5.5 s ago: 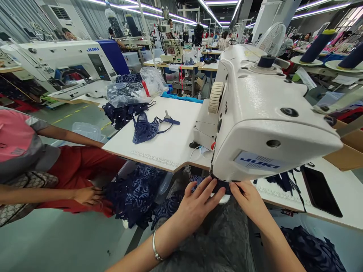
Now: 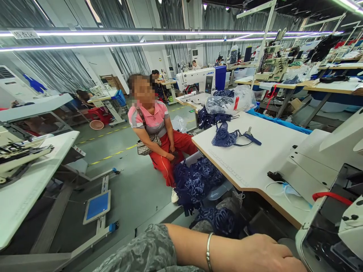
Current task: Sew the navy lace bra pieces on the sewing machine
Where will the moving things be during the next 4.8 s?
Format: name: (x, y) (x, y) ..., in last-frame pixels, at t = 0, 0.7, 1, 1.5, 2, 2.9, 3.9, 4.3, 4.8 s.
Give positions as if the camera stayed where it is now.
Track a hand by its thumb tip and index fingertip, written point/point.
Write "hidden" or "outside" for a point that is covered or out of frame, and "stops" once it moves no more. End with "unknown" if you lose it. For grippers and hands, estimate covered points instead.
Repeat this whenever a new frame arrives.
navy lace bra piece: hidden hidden outside outside outside (272, 238) (313, 243) (307, 239) (302, 232)

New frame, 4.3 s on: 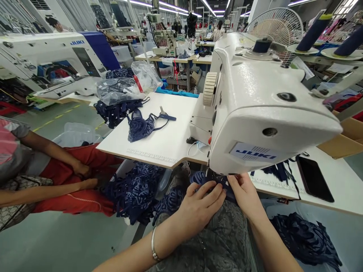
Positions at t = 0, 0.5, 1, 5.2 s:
left hand: (215, 202)/(224, 193) (222, 195)/(224, 182) (222, 195)/(223, 180) (225, 221)/(230, 224)
right hand: (229, 173)/(228, 167) (226, 165)/(222, 161) (225, 165)/(222, 166) outside

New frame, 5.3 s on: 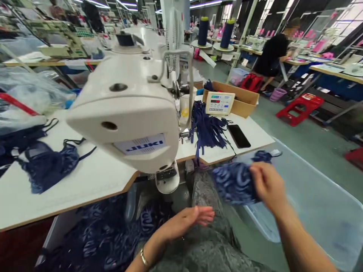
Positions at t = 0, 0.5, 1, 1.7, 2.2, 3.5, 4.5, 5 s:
navy lace bra piece: (236, 184) (180, 207) (166, 223) (184, 210) (184, 203) (182, 203) (157, 189) (168, 190)
left hand: (199, 209)/(213, 216) (141, 195)/(144, 197) (159, 219)/(156, 207) (158, 192)/(152, 181) (169, 198)/(174, 184) (166, 201)/(170, 183) (174, 196)/(171, 185) (127, 209)/(131, 203)
right hand: (256, 170)/(251, 170) (195, 197)/(194, 198) (159, 228)/(159, 216) (180, 184)/(190, 190) (181, 174)/(178, 168) (175, 171)/(172, 172) unknown

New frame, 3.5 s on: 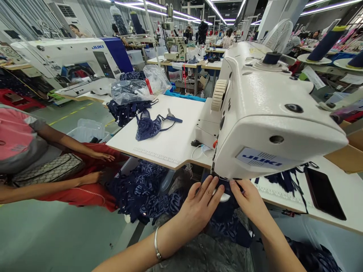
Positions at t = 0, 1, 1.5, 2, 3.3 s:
navy lace bra piece: (227, 215) (207, 185) (216, 192) (225, 200) (230, 214)
left hand: (212, 201)/(223, 188) (222, 203)/(221, 190) (183, 184)/(186, 181) (214, 213)/(224, 200) (212, 199)/(222, 185)

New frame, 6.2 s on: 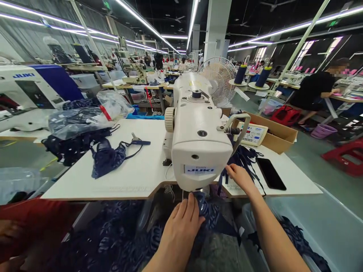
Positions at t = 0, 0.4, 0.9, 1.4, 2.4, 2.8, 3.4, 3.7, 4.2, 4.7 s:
navy lace bra piece: (212, 215) (211, 215) (207, 221) (206, 221) (207, 218) (207, 216) (211, 215) stops
navy bra strap: (227, 175) (227, 174) (219, 194) (205, 194) (201, 197) (200, 197) hidden hidden hidden hidden
left hand: (202, 215)/(197, 199) (204, 214)/(197, 199) (195, 216)/(200, 207) (190, 222)/(198, 211) (196, 224)/(204, 211) (197, 223)/(204, 209) (203, 220)/(205, 205) (205, 216)/(203, 200) stops
right hand: (225, 168)/(227, 173) (228, 167)/(228, 172) (215, 189)/(215, 190) (204, 189)/(209, 193) (202, 191)/(202, 184) (202, 191)/(203, 185) (204, 187)/(203, 191) (201, 183)/(198, 182) (202, 183)/(196, 181) (201, 184)/(197, 185)

